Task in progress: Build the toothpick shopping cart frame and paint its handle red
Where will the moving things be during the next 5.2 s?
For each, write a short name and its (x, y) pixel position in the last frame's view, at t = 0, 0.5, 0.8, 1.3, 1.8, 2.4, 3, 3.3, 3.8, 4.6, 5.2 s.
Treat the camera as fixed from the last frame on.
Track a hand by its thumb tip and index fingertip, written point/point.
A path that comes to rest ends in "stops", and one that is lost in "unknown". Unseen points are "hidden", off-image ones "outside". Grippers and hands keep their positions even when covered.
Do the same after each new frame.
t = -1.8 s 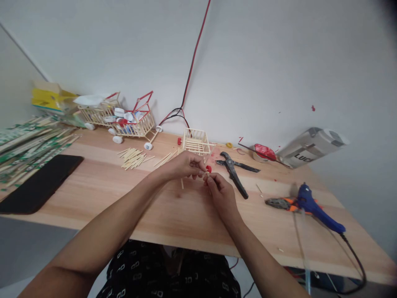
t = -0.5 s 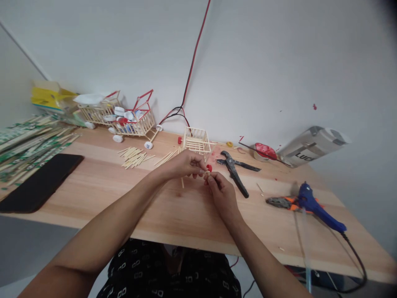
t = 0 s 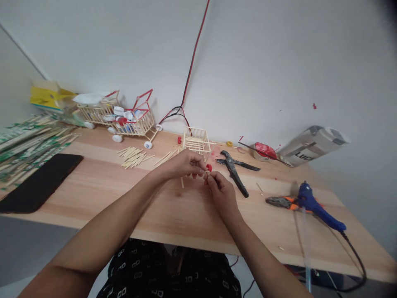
U-shaped wooden stick frame: (206, 173) (206, 173) (207, 170) (208, 170) (207, 170) (208, 169) (208, 170) (208, 170) (208, 168) (217, 160) (217, 161)
left hand: (206, 175)/(207, 174) (205, 174)/(207, 172) (207, 172)/(207, 170) (207, 170)/(212, 168) (206, 171)/(210, 163) (204, 171)/(208, 171) (205, 171)/(210, 172) (204, 170)/(209, 171) (203, 167)/(207, 168) (210, 167)/(209, 158) (207, 166)/(208, 160)
right hand: (208, 177)/(205, 181) (208, 176)/(205, 179) (209, 175)/(204, 176) (209, 176)/(205, 176) (209, 176)/(205, 177) (209, 176)/(205, 177) (210, 176)/(205, 178) (210, 175)/(205, 177) (217, 171)/(208, 175) (227, 167)/(224, 173) (227, 168)/(224, 172)

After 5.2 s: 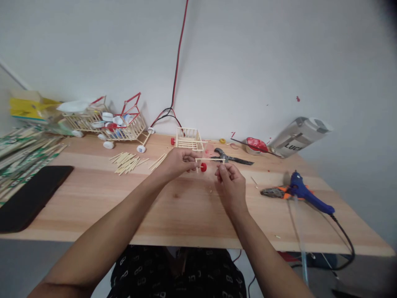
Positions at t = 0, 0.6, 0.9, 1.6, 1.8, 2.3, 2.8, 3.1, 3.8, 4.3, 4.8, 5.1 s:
U-shaped wooden stick frame: (210, 160) (209, 160) (209, 160) (207, 168) stops
left hand: (201, 165)/(202, 159) (199, 165)/(201, 159) (198, 165)/(202, 158) (205, 166)/(212, 161) (207, 167)/(211, 167) (207, 167)/(207, 174) stops
right hand: (221, 165)/(218, 169) (220, 165)/(218, 170) (220, 165)/(218, 171) (210, 169)/(207, 174) stops

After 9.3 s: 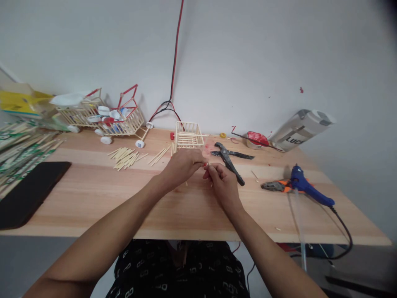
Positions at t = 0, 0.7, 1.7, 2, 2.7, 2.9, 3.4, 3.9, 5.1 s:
left hand: (205, 162)/(202, 172) (205, 162)/(202, 171) (205, 161)/(203, 171) (204, 160)/(207, 165) (206, 162)/(206, 169) (205, 162)/(206, 167) stops
right hand: (209, 166)/(205, 171) (209, 165)/(204, 170) (209, 165)/(205, 170) (210, 165)/(205, 170) (210, 165)/(205, 169) (209, 164)/(206, 166) (210, 164)/(211, 159) (210, 164)/(208, 168) (211, 164)/(207, 168)

